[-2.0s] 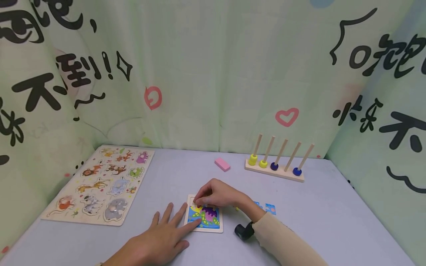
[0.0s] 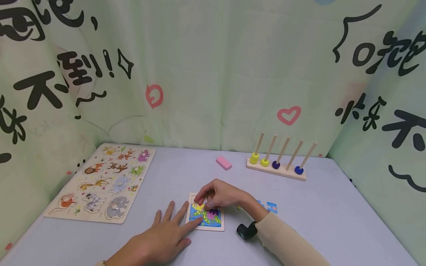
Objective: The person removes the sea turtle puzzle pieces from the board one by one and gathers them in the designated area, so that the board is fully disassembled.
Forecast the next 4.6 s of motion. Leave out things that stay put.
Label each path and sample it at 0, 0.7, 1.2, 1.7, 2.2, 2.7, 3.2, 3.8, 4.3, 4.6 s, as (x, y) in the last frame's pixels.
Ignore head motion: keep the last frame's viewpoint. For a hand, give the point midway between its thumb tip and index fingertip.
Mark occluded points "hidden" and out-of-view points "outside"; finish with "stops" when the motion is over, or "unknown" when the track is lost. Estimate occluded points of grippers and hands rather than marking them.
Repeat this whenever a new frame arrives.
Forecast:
blue and yellow turtle neck puzzle piece: (196, 210) (196, 210) (196, 210) (196, 209) (196, 210) (199, 207) (215, 206) (236, 212) (239, 213) (239, 214)
right hand: (206, 204) (207, 205) (203, 202) (202, 203) (202, 202) (206, 199) (221, 199) (241, 203) (243, 205) (244, 206)

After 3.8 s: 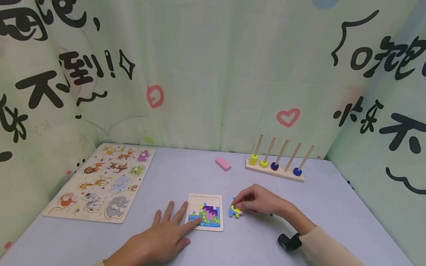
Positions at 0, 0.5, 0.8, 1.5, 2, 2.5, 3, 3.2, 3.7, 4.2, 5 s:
right hand: (240, 204) (242, 206) (243, 206) (243, 207) (243, 208) (243, 207) (246, 211) (247, 212) (246, 213) (244, 209) (218, 201)

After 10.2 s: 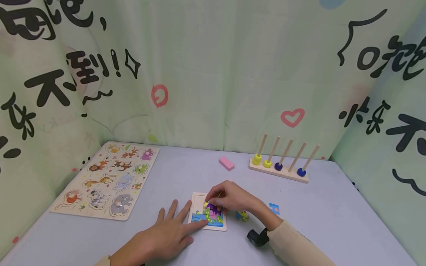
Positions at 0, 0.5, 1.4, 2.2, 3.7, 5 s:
purple and green turtle body puzzle piece: (210, 210) (213, 209) (242, 212) (258, 216) stops
right hand: (215, 201) (218, 199) (246, 204) (260, 208) (252, 205) (221, 203)

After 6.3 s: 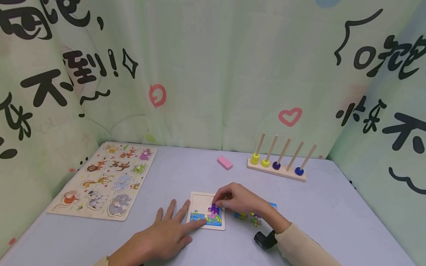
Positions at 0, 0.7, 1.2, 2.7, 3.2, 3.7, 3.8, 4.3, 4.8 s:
purple and blue turtle shell puzzle piece: (216, 210) (215, 209) (220, 209) (269, 219) (273, 221) stops
right hand: (220, 202) (221, 201) (226, 200) (271, 210) (277, 213) stops

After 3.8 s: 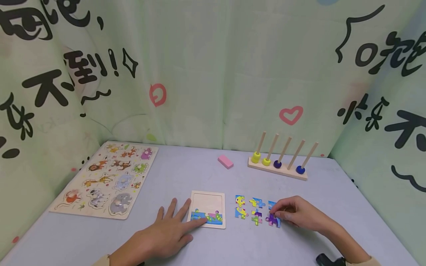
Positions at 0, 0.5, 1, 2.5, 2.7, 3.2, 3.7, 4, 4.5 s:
right hand: (277, 213) (278, 212) (275, 211) (231, 202) (223, 202) (207, 204) (202, 207) stops

